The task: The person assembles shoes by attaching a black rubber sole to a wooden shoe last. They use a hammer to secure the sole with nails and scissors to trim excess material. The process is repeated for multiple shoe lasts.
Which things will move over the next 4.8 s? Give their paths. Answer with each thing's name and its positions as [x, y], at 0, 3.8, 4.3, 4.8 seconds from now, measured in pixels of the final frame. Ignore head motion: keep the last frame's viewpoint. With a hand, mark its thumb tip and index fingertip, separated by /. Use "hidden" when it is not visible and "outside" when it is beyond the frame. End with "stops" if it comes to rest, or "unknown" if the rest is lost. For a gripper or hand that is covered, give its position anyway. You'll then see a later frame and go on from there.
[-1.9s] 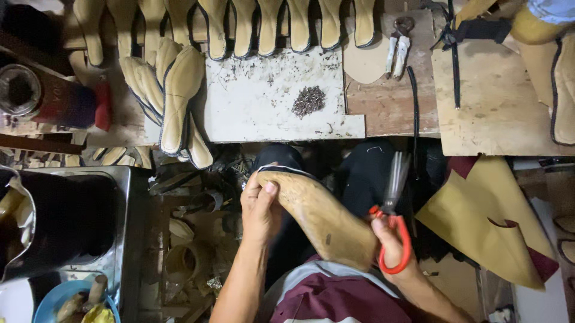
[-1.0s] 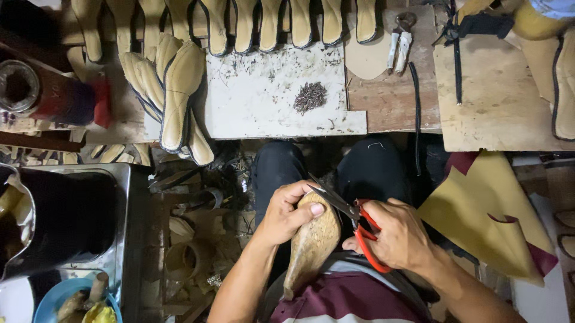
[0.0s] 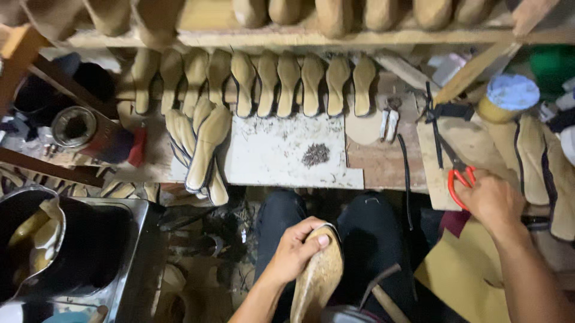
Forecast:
wooden shoe last: hidden outside [327, 214] [334, 233]
left hand: [326, 239]/[331, 233] outside [270, 205]/[279, 201] [300, 225]/[300, 220]
right hand: [450, 176]/[471, 177] [327, 229]/[328, 214] [334, 249]/[335, 241] [341, 259]/[347, 239]

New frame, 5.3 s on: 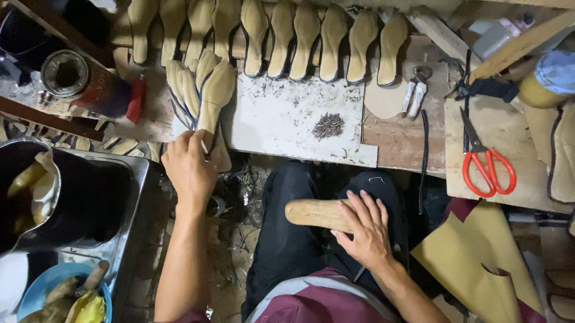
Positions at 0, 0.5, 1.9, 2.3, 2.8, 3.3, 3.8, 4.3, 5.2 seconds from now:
wooden shoe last: [331, 214] [330, 213] [330, 229] [334, 220] [333, 206] [324, 202] [331, 205] [342, 203] [347, 207]
tan sole with black edging: hidden hidden [353, 211] [384, 205] [353, 207] [338, 198] [342, 201] [335, 217] [341, 224]
tan sole with black edging: [213, 103] [232, 114] stops
left hand: [220, 150]/[203, 131] [231, 153]/[205, 129] [306, 238]/[312, 222] [309, 240]/[321, 211] [303, 213]/[299, 183] [300, 209]/[295, 179] [309, 200]/[299, 181] [289, 214]/[283, 197] [295, 218]/[289, 197]
right hand: [336, 232]/[341, 202] [335, 230]/[340, 200] [341, 249]/[346, 232] [378, 224]/[387, 206] [339, 218]/[338, 202] [322, 210]/[321, 194] [323, 214]/[318, 200] [389, 231]/[397, 201] [392, 231]/[401, 215]

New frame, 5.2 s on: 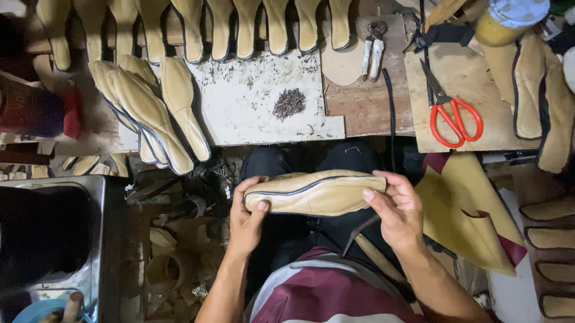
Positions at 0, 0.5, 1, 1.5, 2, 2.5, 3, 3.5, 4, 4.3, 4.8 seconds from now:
wooden shoe last: [319, 179] [315, 176] [310, 172] [313, 177] [312, 176] [311, 175] [315, 176] [315, 175] [314, 175] [315, 177] [307, 177]
tan sole with black edging: [316, 196] [317, 179] [313, 174] [315, 178] [312, 174] [313, 173] [318, 172] [318, 172] [317, 172] [318, 174] [309, 175]
wooden-handled hammer: [373, 252] [373, 252] [373, 252] [373, 252] [373, 252] [373, 252] [373, 252] [373, 252] [373, 252] [373, 252] [363, 241]
small metal nail: hidden hidden hidden hidden [274, 91] [284, 98] [264, 167] [262, 167] [258, 169] hidden hidden
left hand: [267, 200]/[259, 180] [284, 177]/[277, 165] [281, 174]/[272, 160] [281, 171]/[273, 160] [278, 167]/[270, 157] [278, 167]/[270, 157] [277, 169]/[269, 157] [275, 170]/[269, 158] [273, 174]/[266, 157] [273, 178]/[267, 158] [274, 170]/[266, 161]
right hand: [368, 194]/[374, 175] [324, 195]/[324, 178] [312, 190]/[312, 175] [306, 147]/[309, 138] [273, 90]/[277, 87] [283, 92]/[282, 93] [264, 168]/[271, 165] [264, 167]/[271, 165] [260, 168]/[267, 167] [259, 174]/[265, 173] [322, 227]/[325, 207]

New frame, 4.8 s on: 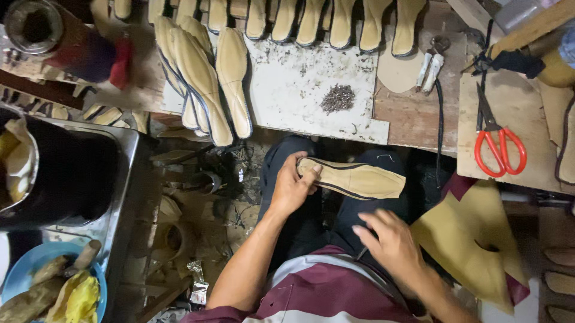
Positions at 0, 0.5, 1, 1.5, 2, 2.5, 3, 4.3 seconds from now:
wooden shoe last: [349, 180] [353, 182] [352, 182] [354, 180] [351, 181] [379, 199] [368, 230] [341, 214]
tan sole with black edging: [350, 179] [355, 180] [355, 180] [357, 178] [353, 179] [383, 212] [372, 228] [342, 211]
wooden-handled hammer: [389, 249] [389, 238] [334, 188] [340, 193] [369, 230] [393, 261] stops
left hand: [318, 167]/[308, 155] [320, 170]/[310, 157] [315, 170]/[310, 156] [316, 171]/[311, 155] [317, 169]/[310, 158] [334, 214]/[325, 196] [364, 239]/[362, 203] [345, 186]/[340, 173]
right hand: [355, 233]/[361, 214] [374, 254]/[383, 220] [338, 209]/[341, 178] [344, 213]/[345, 185] [375, 249]/[378, 229] [402, 228]/[411, 206] [370, 244]/[379, 218] [332, 100]/[334, 94]

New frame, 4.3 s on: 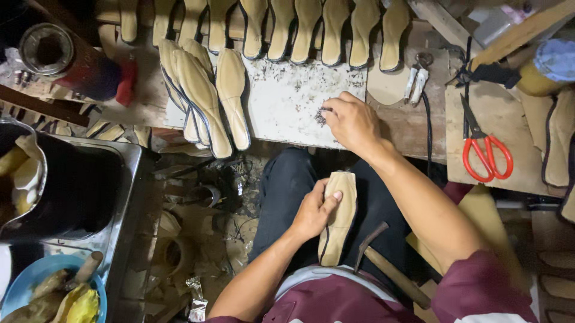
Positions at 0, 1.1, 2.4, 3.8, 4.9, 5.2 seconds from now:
wooden shoe last: [336, 221] [356, 225] [354, 221] [353, 223] [353, 221] [356, 215]
tan sole with black edging: [337, 218] [358, 223] [356, 219] [355, 220] [356, 218] [359, 212]
wooden-handled hammer: [385, 266] [385, 266] [387, 258] [406, 222] [411, 234] [406, 261]
small metal nail: [322, 109] [382, 195] [366, 198] [368, 199] hidden hidden
left hand: [339, 193]/[334, 181] [376, 200]/[375, 190] [365, 198]/[368, 196] [372, 209]/[365, 189] [373, 216]/[364, 184] [375, 222]/[363, 178]
right hand: [323, 112]/[325, 107] [387, 193]/[381, 191] [378, 271]/[384, 242] [397, 241]/[403, 223] [404, 259]/[410, 234] [403, 277]/[409, 255]

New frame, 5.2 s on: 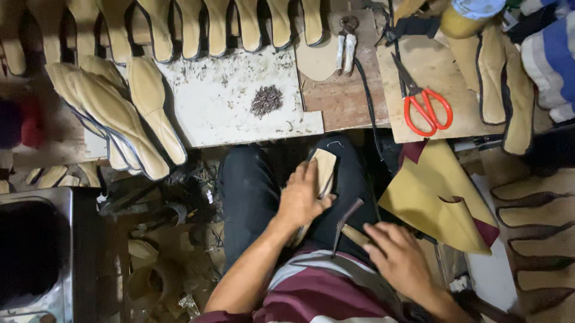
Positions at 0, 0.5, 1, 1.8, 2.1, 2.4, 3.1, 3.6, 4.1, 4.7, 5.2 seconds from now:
red-handled scissors: [415, 92] [417, 93] [416, 94] [327, 221] [324, 225] [330, 223] [337, 217] [354, 201] [364, 157] [328, 205] [321, 208]
wooden shoe last: [313, 197] [284, 222] [281, 221] [293, 234] [288, 238] [290, 238] [299, 240] [308, 240] [311, 225] [220, 182] [217, 190]
tan sole with black edging: [315, 193] [283, 176] [275, 172] [279, 175] [275, 178] [277, 178] [291, 184] [299, 182] [320, 167] [242, 155] [224, 163]
wooden-handled hammer: [358, 236] [373, 251] [373, 251] [373, 251] [373, 251] [373, 251] [373, 251] [373, 251] [373, 251] hidden hidden
left hand: [333, 199]/[312, 158] [282, 196]/[284, 182] [275, 187]/[276, 179] [269, 192]/[274, 179] [265, 197]/[271, 184] [269, 195]/[273, 184] [287, 202]/[290, 189] [300, 201]/[304, 189] [297, 177]/[312, 156] [277, 190]/[269, 169] [276, 202]/[271, 178]
right hand: [369, 246]/[370, 224] [421, 124]/[432, 110] [420, 117]/[427, 88] [325, 233]/[334, 220] [322, 236]/[337, 230] [328, 232]/[341, 229] [335, 230]/[346, 222] [337, 213]/[342, 201] [346, 169]/[345, 174] [319, 217]/[331, 209] [315, 225]/[327, 207]

